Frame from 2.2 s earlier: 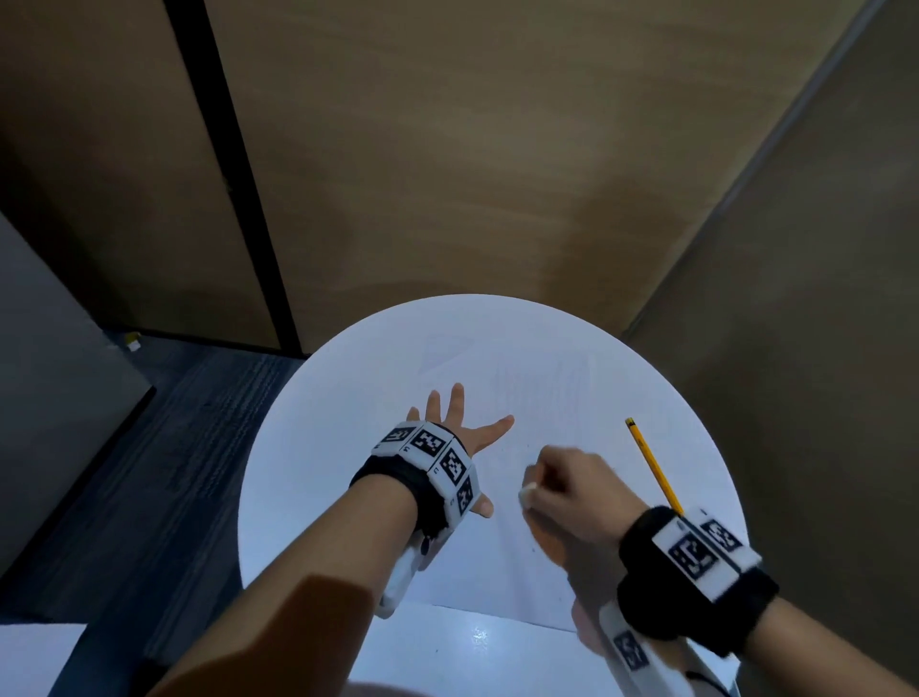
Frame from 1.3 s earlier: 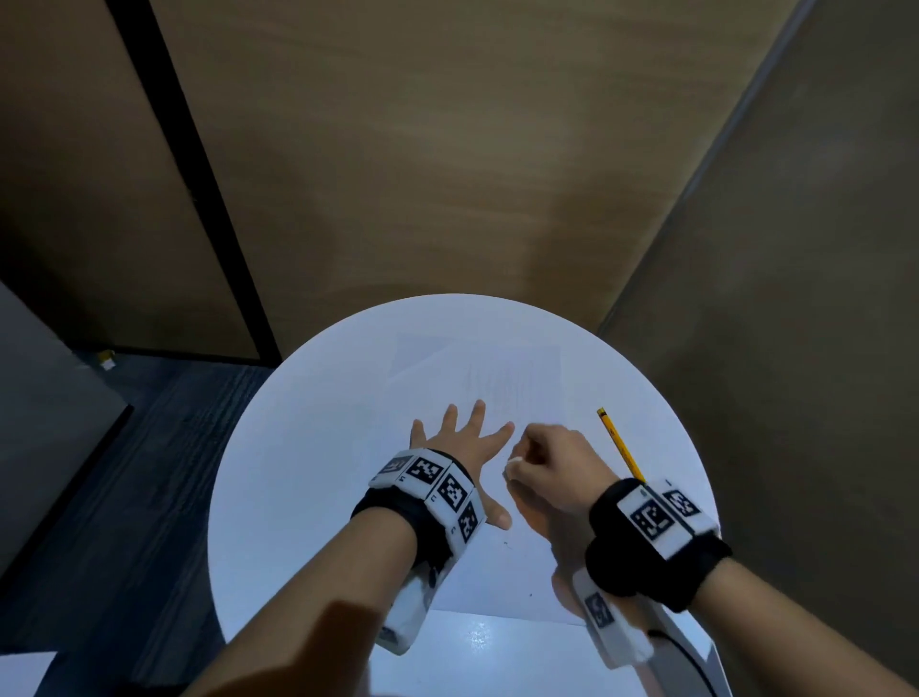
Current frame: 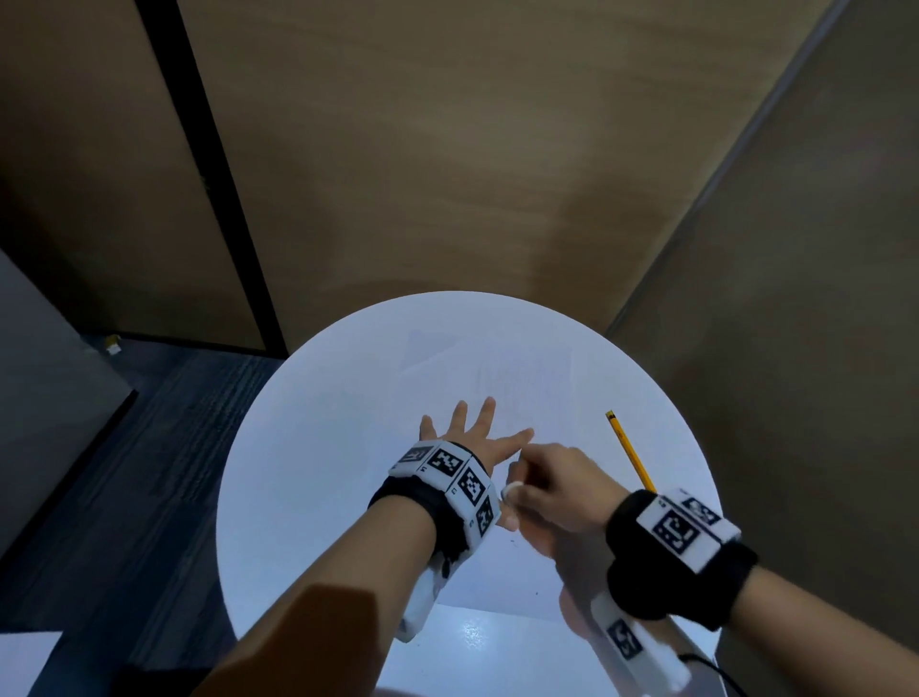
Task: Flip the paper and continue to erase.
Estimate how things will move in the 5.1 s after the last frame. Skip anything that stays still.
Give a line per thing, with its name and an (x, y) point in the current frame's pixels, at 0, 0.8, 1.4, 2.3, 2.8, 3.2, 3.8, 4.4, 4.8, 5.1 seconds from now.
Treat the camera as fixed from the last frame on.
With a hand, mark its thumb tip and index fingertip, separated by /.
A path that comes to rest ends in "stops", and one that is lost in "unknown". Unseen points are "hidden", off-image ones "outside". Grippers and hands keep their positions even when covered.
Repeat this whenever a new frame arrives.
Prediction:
small white eraser: (510, 492) (525, 480) (539, 453) (587, 458) (560, 486) (543, 480) (545, 480) (557, 471) (555, 475) (562, 457)
left hand: (507, 525)/(530, 428) (507, 531)/(527, 420) (508, 532)/(528, 421) (518, 519)/(524, 422) (541, 521)/(542, 425) (539, 520)/(542, 423) (540, 521)/(545, 424) stops
right hand: (507, 486)/(509, 486) (524, 465)/(535, 470) (539, 441)/(547, 447) (585, 450)/(596, 462) (556, 482)/(572, 487) (542, 469)/(555, 472) (543, 469)/(554, 474) (556, 454)/(563, 460) (555, 462)/(560, 465) (561, 449)/(574, 453)

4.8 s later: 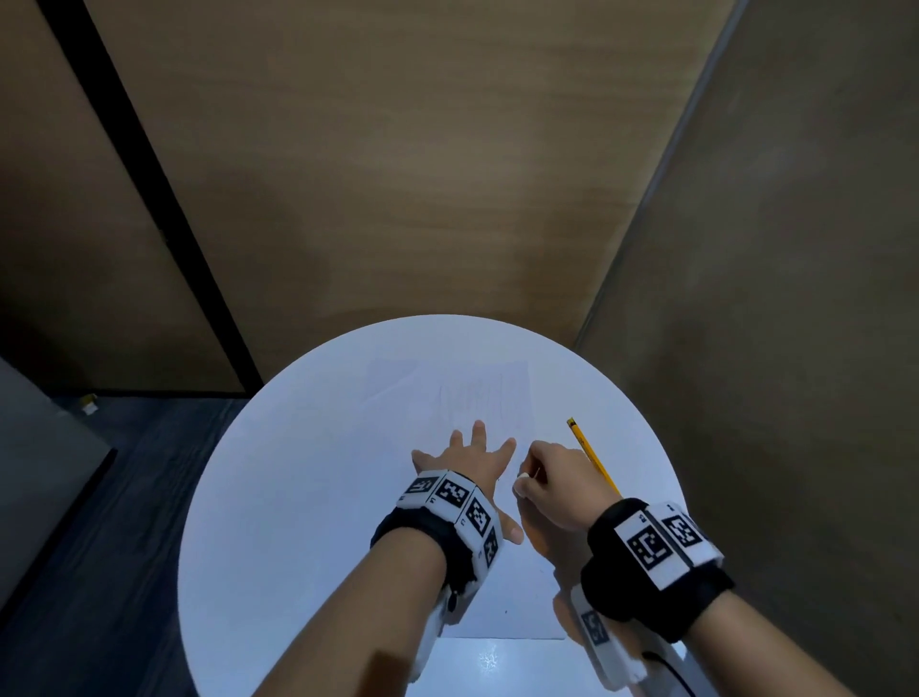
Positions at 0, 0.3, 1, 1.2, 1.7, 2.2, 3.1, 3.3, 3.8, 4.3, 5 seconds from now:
small white eraser: (518, 487) (522, 468) (519, 502) (513, 484) (519, 491) (550, 443) (524, 460) hidden hidden hidden hidden
left hand: (513, 539)/(511, 436) (514, 537)/(512, 436) (515, 538)/(511, 436) (516, 536)/(512, 436) (518, 534)/(513, 434) (522, 528)/(519, 436) (521, 502)/(508, 436) (515, 502)/(509, 447) (505, 500)/(495, 465) (496, 496)/(504, 446) (503, 496)/(501, 442)
right hand: (517, 474)/(523, 476) (522, 460)/(532, 463) (515, 487)/(525, 484) (512, 475)/(520, 475) (520, 476)/(530, 481) (552, 433)/(560, 442) (524, 451)/(531, 454) (510, 451)/(523, 465) (508, 455)/(515, 456) (508, 474)/(510, 452) (507, 462)/(511, 463)

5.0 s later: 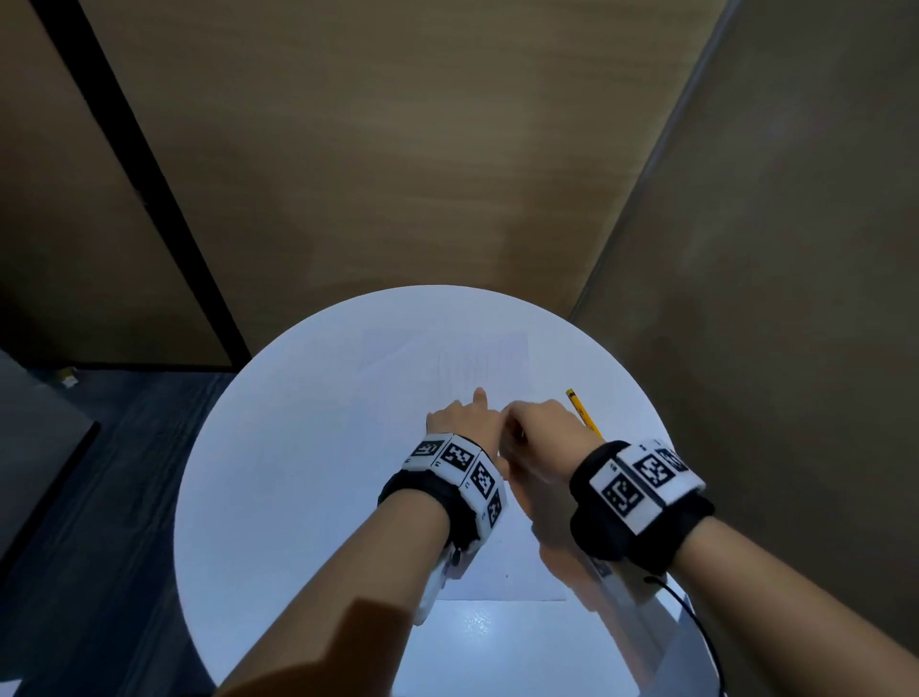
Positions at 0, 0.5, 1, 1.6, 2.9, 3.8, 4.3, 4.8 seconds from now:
small white eraser: hidden hidden hidden (525, 417) (526, 461) (516, 438) (515, 403) (519, 418)
left hand: (503, 466)/(500, 414) (515, 471)/(510, 411) (520, 478)/(508, 416) (523, 473)/(511, 401) (523, 473)/(509, 402) (525, 478)/(509, 411) (526, 478)/(504, 390) (519, 475)/(513, 391)
right hand: (507, 433)/(511, 433) (510, 429)/(528, 441) (518, 423)/(528, 429) (530, 406)/(528, 407) (524, 447)/(521, 448) (518, 427)/(515, 429) (516, 395)/(517, 395) (517, 403)/(518, 396)

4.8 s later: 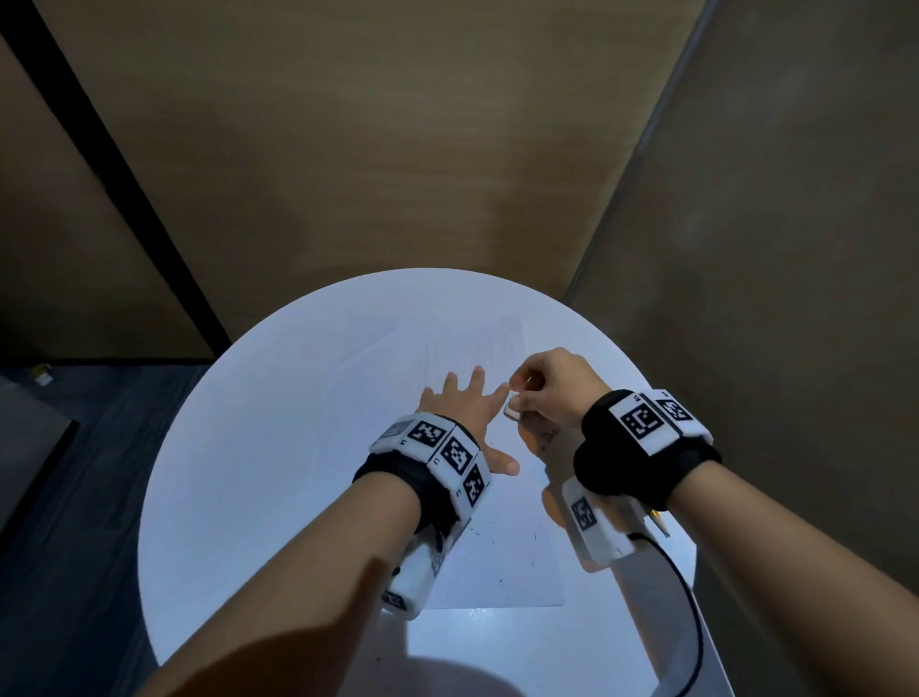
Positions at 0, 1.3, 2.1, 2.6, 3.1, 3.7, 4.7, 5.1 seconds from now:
small white eraser: (513, 410) (500, 451) (510, 467) (510, 446) (510, 467) (506, 464) (513, 448) (527, 478)
left hand: (514, 470)/(505, 380) (499, 512)/(499, 416) (499, 510)/(495, 409) (499, 507)/(493, 409) (500, 508)/(494, 408) (501, 507)/(495, 407) (504, 508)/(496, 406) (510, 500)/(506, 413)
right hand: (510, 394)/(511, 386) (506, 435)/(504, 441) (511, 451)/(512, 456) (510, 438)/(511, 442) (509, 456)/(516, 461) (507, 450)/(509, 460) (514, 431)/(521, 440) (524, 462)/(537, 468)

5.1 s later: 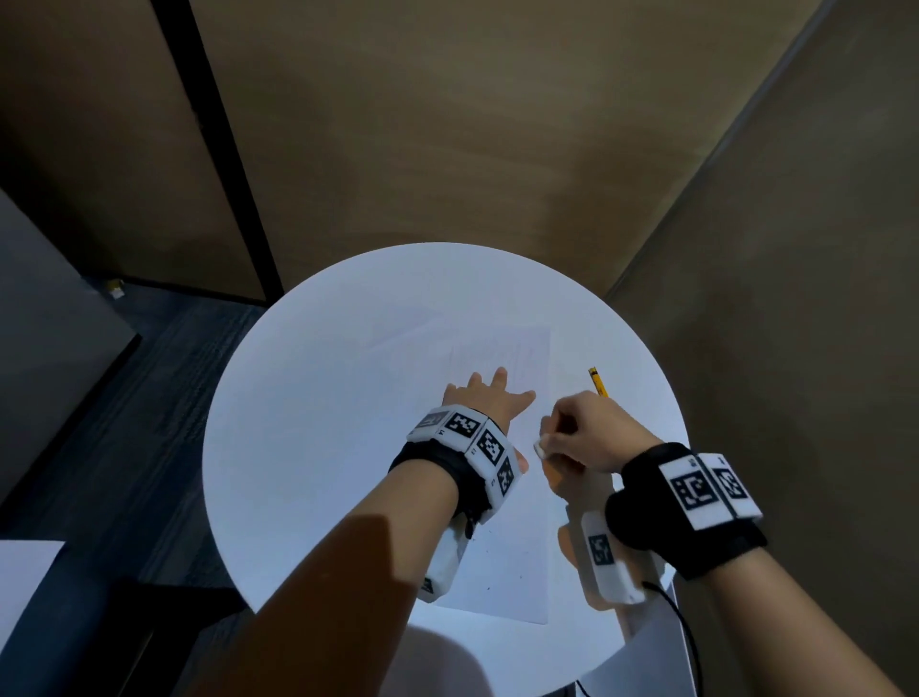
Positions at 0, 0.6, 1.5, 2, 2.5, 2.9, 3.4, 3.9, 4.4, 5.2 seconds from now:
small white eraser: (541, 448) (547, 415) (542, 415) (538, 409) (536, 428) (536, 410) (563, 401) (515, 428) (511, 425) (504, 405)
left hand: (521, 466)/(531, 391) (537, 461)/(538, 389) (526, 450)/(531, 374) (527, 439)/(535, 370) (526, 441)/(534, 370) (527, 442)/(535, 371) (503, 417)/(510, 379) (497, 472)/(524, 379) (496, 467)/(505, 365) (498, 465)/(497, 359)
right hand: (541, 435)/(552, 440) (551, 398)/(555, 406) (543, 403)/(553, 408) (541, 398)/(547, 405) (537, 416)/(549, 421) (537, 399)/(546, 408) (573, 394)/(574, 406) (515, 414)/(525, 417) (512, 414)/(517, 421) (507, 393)/(510, 399)

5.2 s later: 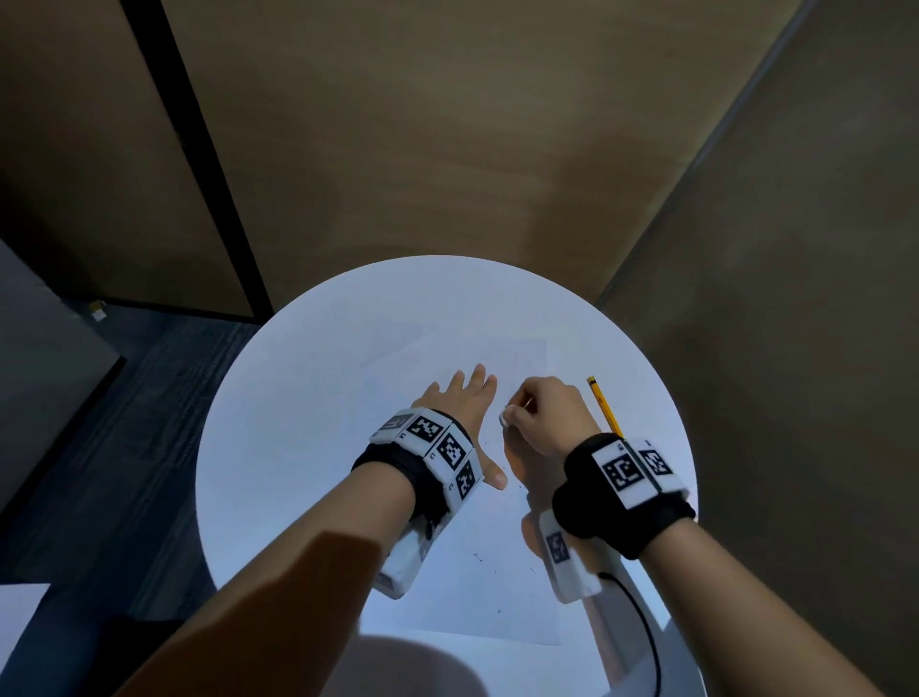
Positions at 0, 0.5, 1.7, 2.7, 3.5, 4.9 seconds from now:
small white eraser: (504, 420) (496, 451) (489, 416) (499, 451) (483, 421) (470, 415)
left hand: (500, 481)/(494, 372) (497, 481)/(492, 371) (500, 482)/(497, 373) (492, 474)/(493, 373) (462, 477)/(483, 382) (464, 479)/(476, 375)
right hand: (507, 406)/(510, 413) (500, 437)/(507, 446) (494, 404)/(494, 410) (500, 440)/(505, 445) (487, 409)/(489, 415) (474, 403)/(477, 409)

